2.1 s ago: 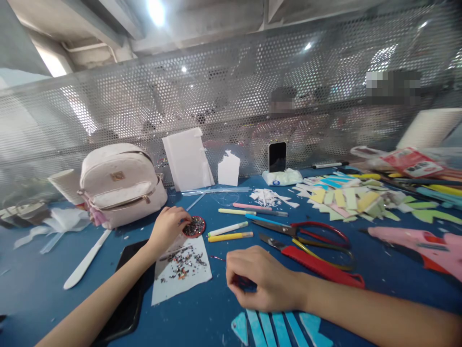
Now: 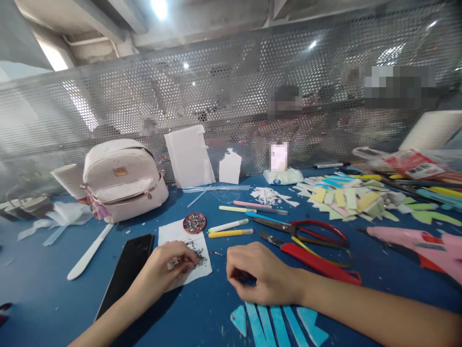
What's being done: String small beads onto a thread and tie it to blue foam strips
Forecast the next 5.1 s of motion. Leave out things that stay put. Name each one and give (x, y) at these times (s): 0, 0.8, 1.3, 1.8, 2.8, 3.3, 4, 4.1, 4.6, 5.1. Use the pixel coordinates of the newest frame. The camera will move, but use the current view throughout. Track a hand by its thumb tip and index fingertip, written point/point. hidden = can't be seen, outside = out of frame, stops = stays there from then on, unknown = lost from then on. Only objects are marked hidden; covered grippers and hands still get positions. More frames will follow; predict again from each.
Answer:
small bead: hidden (209, 273) (212, 282) (215, 291) stops
left hand: (193, 259)/(197, 267) (209, 269)/(201, 266) (212, 284)/(205, 275) (216, 291)/(208, 283) (218, 292)/(209, 283) (217, 291)/(206, 282) (218, 291)/(206, 283) (217, 291)/(206, 282) (217, 291)/(207, 281) (216, 292)/(209, 286)

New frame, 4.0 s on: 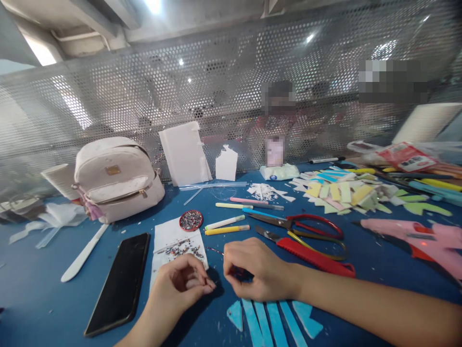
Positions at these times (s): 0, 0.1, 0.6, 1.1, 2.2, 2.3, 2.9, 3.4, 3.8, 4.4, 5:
small bead: (213, 287) (213, 287) (214, 287) (214, 287) (216, 286) (218, 287) (222, 288) (221, 295) (224, 297) (220, 284) (220, 285)
left hand: (214, 287)/(202, 280) (213, 287)/(203, 279) (214, 287)/(203, 278) (213, 289)/(206, 283) (209, 283)/(215, 287) (211, 283)/(216, 288) (216, 285)/(219, 290) (221, 293)/(214, 292) (221, 296)/(220, 299) (214, 285)/(211, 279) (213, 286)/(210, 277)
right hand: (232, 273)/(233, 279) (232, 273)/(233, 279) (233, 273)/(233, 280) (232, 277)/(232, 282) (232, 274)/(232, 279) (232, 275)/(233, 280) (227, 283)/(228, 286) (226, 293)/(224, 294) (232, 291)/(228, 294) (228, 276)/(229, 280) (230, 272)/(231, 278)

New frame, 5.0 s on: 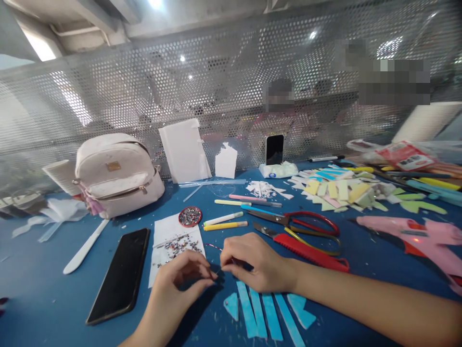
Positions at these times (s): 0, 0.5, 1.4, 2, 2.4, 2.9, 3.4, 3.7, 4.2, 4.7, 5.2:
left hand: (211, 278)/(208, 269) (211, 279)/(208, 270) (210, 277)/(206, 273) (210, 279)/(209, 271) (217, 283)/(213, 284) (226, 291)/(217, 294) (225, 304)/(231, 313) (227, 304)/(231, 314) (212, 284)/(212, 288) (172, 250)/(175, 255) (174, 252)/(179, 261)
right hand: (226, 265)/(228, 271) (227, 265)/(228, 272) (227, 265)/(229, 272) (226, 269)/(227, 277) (221, 281)/(222, 284) (223, 288)/(225, 291) (227, 290)/(225, 292) (225, 289)/(222, 294) (228, 280)/(227, 286) (228, 271)/(228, 279) (227, 271)/(226, 280)

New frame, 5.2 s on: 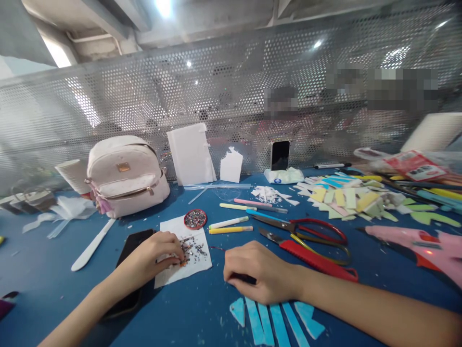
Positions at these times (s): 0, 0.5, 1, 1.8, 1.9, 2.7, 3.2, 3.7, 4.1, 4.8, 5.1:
small bead: hidden hidden hidden (183, 262) (190, 261) (216, 287) (217, 286) (224, 285) (226, 292) hidden hidden
left hand: (179, 255)/(184, 264) (172, 252)/(173, 260) (174, 258)/(173, 265) (176, 259)/(181, 265) (186, 262)/(190, 268) (211, 285)/(209, 268) (212, 285)/(210, 267) (220, 283)/(218, 269) (225, 288)/(222, 274) (227, 311)/(228, 316) (196, 262)/(201, 263)
right hand: (233, 276)/(232, 285) (233, 276)/(232, 285) (232, 276)/(231, 285) (232, 277)/(231, 284) (232, 277)/(231, 284) (236, 273)/(238, 281) (234, 273)/(236, 282) (232, 278)/(232, 284) (229, 292)/(231, 292) (232, 296)/(233, 303) (231, 283)/(230, 289)

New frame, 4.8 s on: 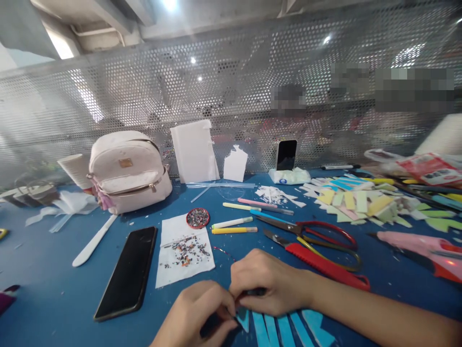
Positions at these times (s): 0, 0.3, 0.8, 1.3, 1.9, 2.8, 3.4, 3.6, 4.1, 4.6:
left hand: (231, 316)/(232, 322) (199, 263)/(205, 265) (187, 215)/(191, 219) (192, 214)/(198, 218) (195, 214)/(198, 219) (199, 215)/(198, 213) (200, 215)/(198, 215) (200, 215)/(199, 213) (199, 215)/(199, 211) (199, 215)/(196, 215)
right hand: (237, 301)/(237, 308) (235, 286)/(234, 293) (235, 285)/(235, 292) (235, 286)/(235, 291) (234, 286)/(235, 292) (234, 287)/(235, 293) (234, 288)/(234, 293) (234, 288)/(234, 294) (231, 287)/(231, 292) (230, 286)/(231, 292)

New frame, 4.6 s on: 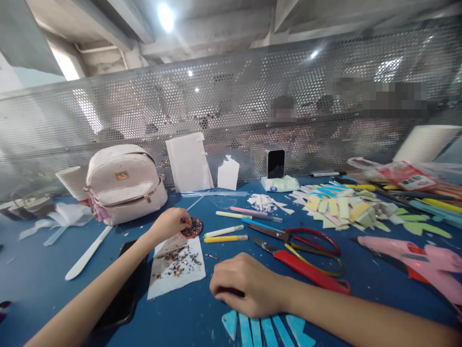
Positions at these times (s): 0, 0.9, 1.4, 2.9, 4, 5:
small bead: hidden (188, 222) (209, 244) (211, 278) (213, 277) (218, 285)
left hand: (192, 224)/(190, 224) (187, 222)/(188, 225) (210, 241)/(207, 249) (213, 274)/(209, 282) (212, 272)/(211, 282) (215, 282)/(219, 287)
right hand: (218, 294)/(218, 300) (222, 293)/(221, 298) (227, 265)/(228, 269) (230, 276)/(234, 281) (229, 279)/(231, 283) (218, 287)/(219, 286)

